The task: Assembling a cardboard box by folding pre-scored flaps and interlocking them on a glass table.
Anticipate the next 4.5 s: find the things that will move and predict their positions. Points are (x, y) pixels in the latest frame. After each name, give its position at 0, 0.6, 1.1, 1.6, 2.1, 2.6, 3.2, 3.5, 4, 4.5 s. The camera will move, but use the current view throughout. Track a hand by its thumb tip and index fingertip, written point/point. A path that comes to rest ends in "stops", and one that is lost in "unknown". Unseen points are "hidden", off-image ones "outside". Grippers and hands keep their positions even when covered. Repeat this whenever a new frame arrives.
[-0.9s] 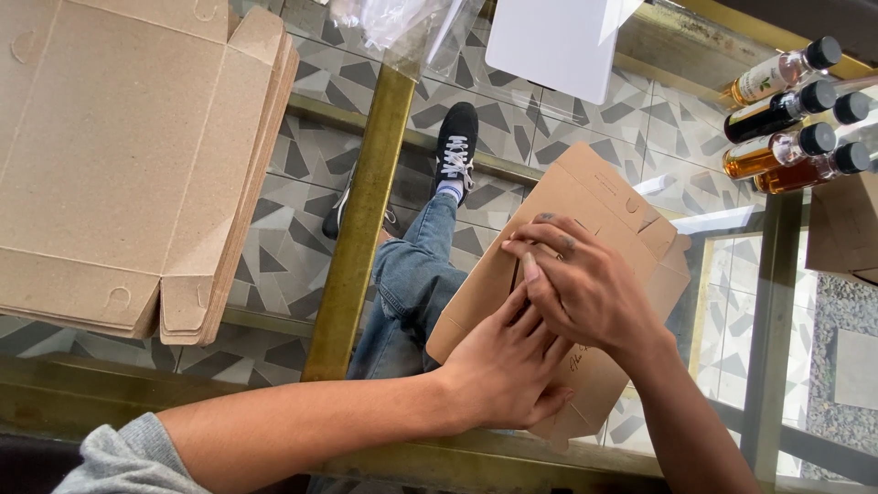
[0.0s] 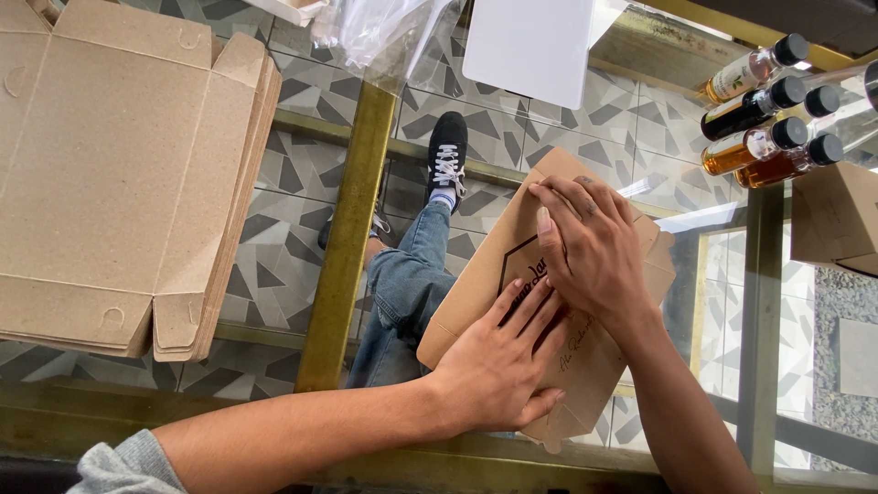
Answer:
left hand: (565, 394)/(570, 312) (564, 393)/(571, 310) (562, 391)/(533, 358) (560, 385)/(572, 309) (566, 387)/(561, 332) (563, 393)/(575, 311) (566, 394)/(570, 314) (566, 396)/(568, 320) (563, 394)/(576, 315) (564, 391)/(536, 341)
right hand: (546, 219)/(534, 185) (523, 246)/(513, 231) (483, 302)/(472, 291) (456, 369)/(426, 333) (466, 328)/(443, 308) (514, 261)/(493, 250) (556, 214)/(539, 193) (551, 214)/(539, 190) (519, 248)/(499, 230) (487, 299)/(470, 275)

